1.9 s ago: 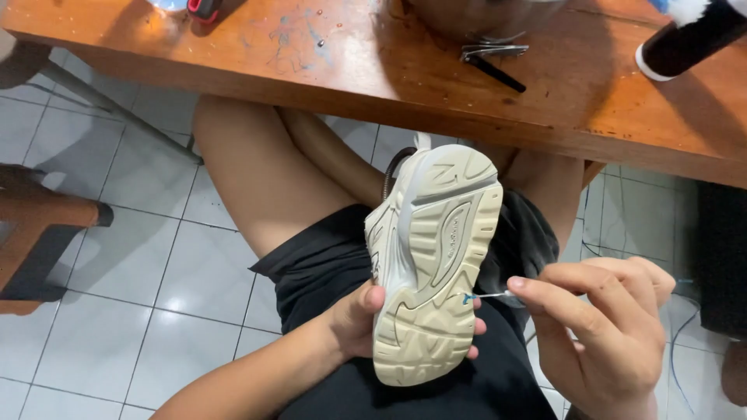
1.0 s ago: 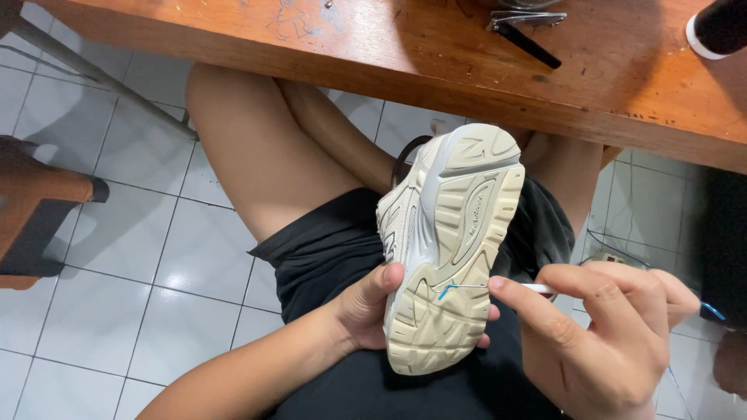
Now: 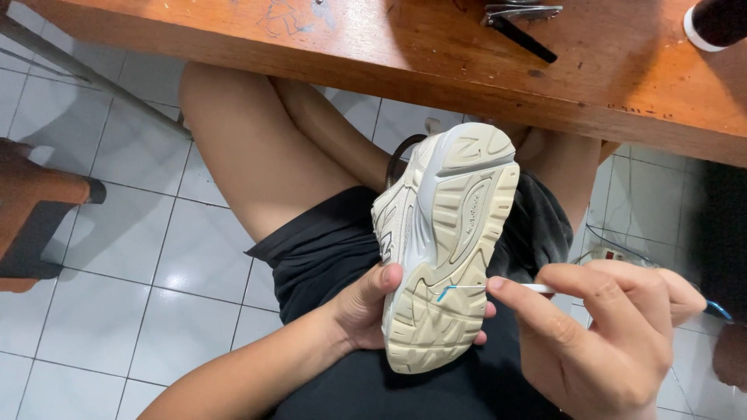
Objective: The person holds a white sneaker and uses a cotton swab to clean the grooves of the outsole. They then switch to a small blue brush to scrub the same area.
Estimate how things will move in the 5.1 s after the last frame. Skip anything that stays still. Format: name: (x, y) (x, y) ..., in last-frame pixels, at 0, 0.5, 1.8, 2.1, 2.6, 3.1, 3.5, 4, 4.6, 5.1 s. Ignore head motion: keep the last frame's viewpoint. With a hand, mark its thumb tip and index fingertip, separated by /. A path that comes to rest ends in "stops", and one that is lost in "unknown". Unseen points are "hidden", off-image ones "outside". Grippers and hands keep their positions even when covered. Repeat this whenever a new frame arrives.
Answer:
white cleaning pick with blue tips: (564, 291) (580, 278) (585, 279) (593, 285) (586, 281) (579, 277) (571, 273) (562, 268) (557, 261) (565, 264)
left hand: (394, 274)/(482, 270) (393, 279)/(482, 274) (389, 288)/(479, 277) (390, 292)/(481, 278) (390, 290)/(480, 274) (391, 291)/(481, 276) (387, 288)/(480, 277) (383, 288)/(479, 274) (385, 286)/(481, 278) (388, 292)/(484, 278)
right hand: (528, 286)/(495, 285) (564, 267)/(519, 270) (554, 264)/(522, 270) (566, 269)/(528, 274) (562, 267)/(522, 273) (554, 262)/(518, 274) (551, 256)/(513, 272) (533, 258)/(508, 271) (523, 257)/(507, 266) (526, 263)/(515, 270)

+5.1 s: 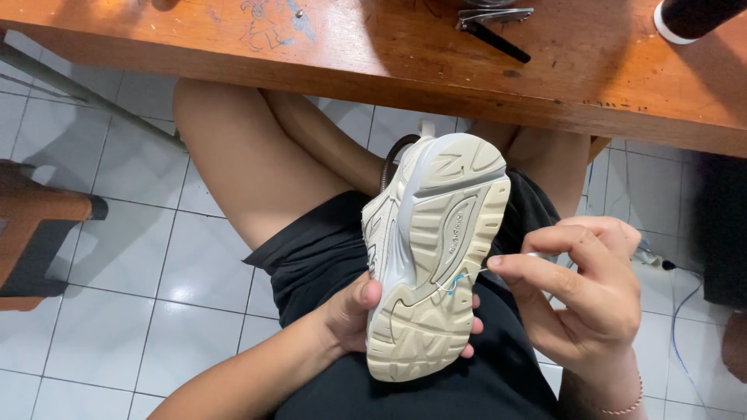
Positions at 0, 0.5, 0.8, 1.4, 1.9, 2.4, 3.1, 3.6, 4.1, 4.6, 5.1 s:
white cleaning pick with blue tips: (544, 255) (569, 253) (593, 248) (599, 272) (595, 271) (600, 263) (597, 279) (624, 243) (614, 263) (613, 265) (612, 253)
left hand: (376, 291)/(472, 274) (378, 293)/(473, 277) (385, 294)/(474, 276) (387, 299)/(474, 278) stops
right hand: (508, 256)/(497, 263) (535, 248)/(512, 250) (566, 231)/(522, 237) (583, 255)/(520, 265) (560, 257)/(519, 263) (566, 243)/(525, 254) (571, 262)/(524, 271) (576, 223)/(546, 228) (589, 243)/(537, 253) (566, 246)/(537, 254) (570, 234)/(536, 247)

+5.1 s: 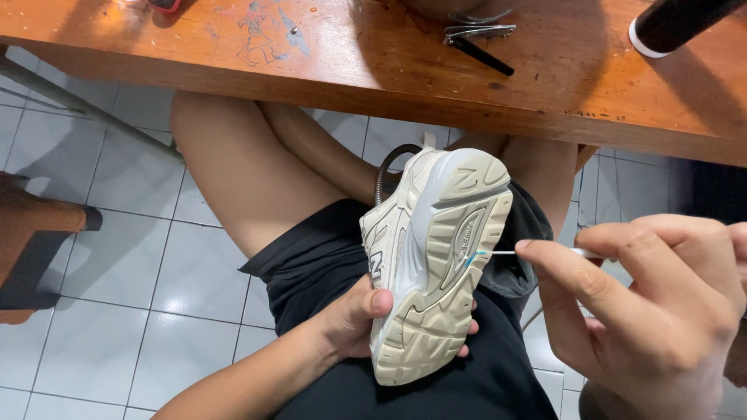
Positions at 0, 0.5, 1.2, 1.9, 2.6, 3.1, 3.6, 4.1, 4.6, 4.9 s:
white cleaning pick with blue tips: (593, 253) (615, 219) (632, 228) (632, 231) (635, 226) (630, 241) (613, 243) (559, 265) (555, 264) (555, 259)
right hand: (554, 236)/(523, 249) (575, 199)/(546, 211) (581, 204)/(566, 216) (580, 205)/(562, 218) (586, 202)/(563, 214) (573, 211)/(557, 225) (557, 223)/(540, 235) (509, 266)/(497, 270) (508, 261)/(493, 274) (513, 262)/(498, 269)

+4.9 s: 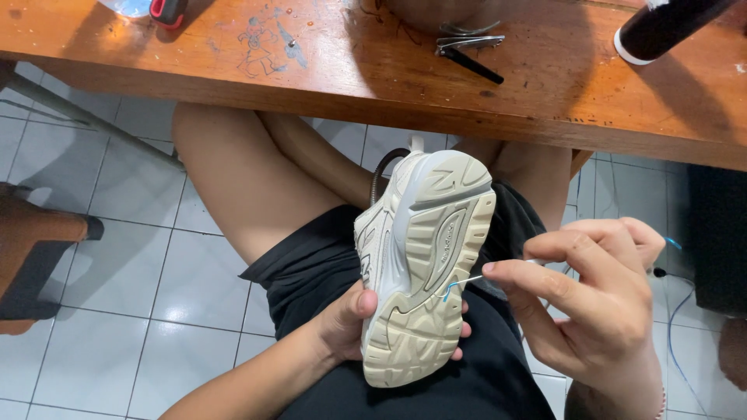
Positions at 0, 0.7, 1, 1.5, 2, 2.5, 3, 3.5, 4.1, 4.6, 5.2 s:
white cleaning pick with blue tips: (544, 260) (538, 263) (541, 274) (532, 273) (535, 269) (532, 269) (532, 268) (532, 268) (514, 277) (519, 277) (520, 283)
right hand: (505, 264)/(490, 271) (494, 267)/(482, 275) (500, 279)/(488, 284) (495, 282)/(478, 286) (495, 274)/(482, 281) (492, 276)/(481, 280) (492, 273)/(479, 279) (494, 272)/(478, 279) (479, 283)/(460, 290) (484, 285)/(465, 289) (485, 281)/(464, 292)

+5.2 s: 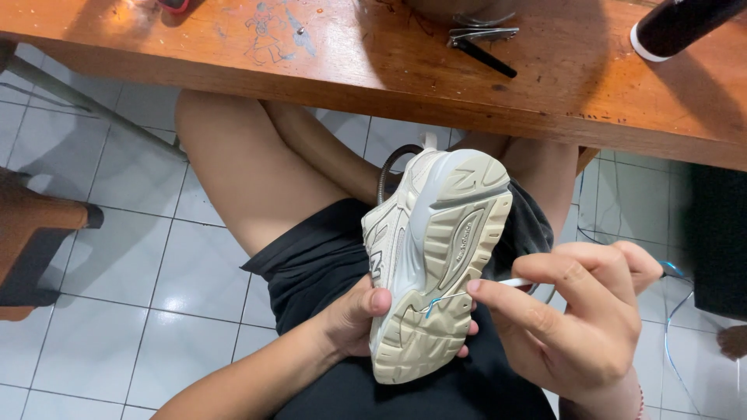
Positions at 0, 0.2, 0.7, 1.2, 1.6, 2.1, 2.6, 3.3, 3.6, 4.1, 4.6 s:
white sneaker: (434, 265) (431, 263) (425, 256) (424, 252) (426, 252) (422, 252) (417, 249) (421, 241) (418, 241) (420, 243) (423, 244)
white cleaning pick with blue tips: (531, 281) (531, 285) (503, 277) (499, 265) (506, 272) (521, 257) (581, 239) (566, 251) (546, 258) stops
left hand: (384, 301)/(469, 274) (381, 294)/(467, 271) (374, 257)/(461, 268) (374, 249)/(454, 253) (377, 248)/(458, 263) (372, 247)/(457, 264) (365, 244)/(452, 259) (375, 229)/(453, 248) (373, 228)/(452, 248) (375, 234)/(453, 252) (376, 237)/(454, 255)
right hand: (495, 278)/(473, 289) (488, 286)/(472, 289) (463, 282)/(448, 283) (457, 272)/(447, 274) (461, 272)/(448, 276) (475, 259)/(468, 265) (541, 234)/(538, 235) (533, 248)/(523, 250) (509, 259)/(497, 260) stops

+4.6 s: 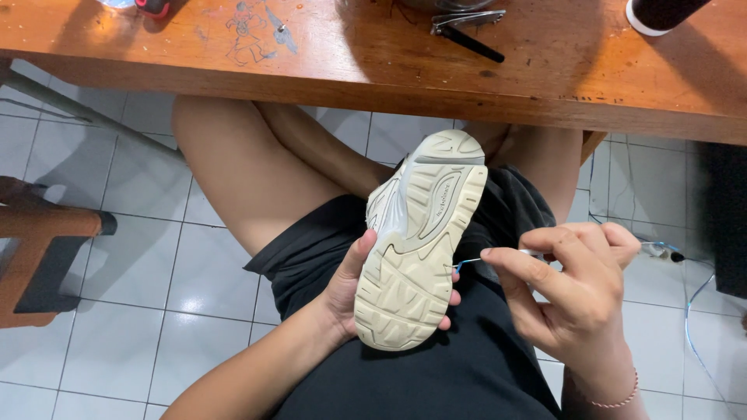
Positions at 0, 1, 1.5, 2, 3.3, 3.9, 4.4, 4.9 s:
white sneaker: (418, 239) (425, 243) (428, 244) stops
white cleaning pick with blue tips: (539, 252) (515, 248) (510, 260) (505, 253) (511, 253) (507, 256) (514, 267) (516, 268)
left hand: (369, 234)/(451, 248) (378, 242)/(457, 255) (381, 243)/(459, 256) (381, 247)/(458, 260) (383, 246)/(459, 265) stops
right hand: (503, 251)/(488, 256) (480, 250)/(460, 255) (470, 270)/(452, 261) (472, 252)/(450, 257) (478, 251)/(455, 256) (476, 255)/(450, 260) (477, 265)/(457, 271) (482, 272)/(451, 268)

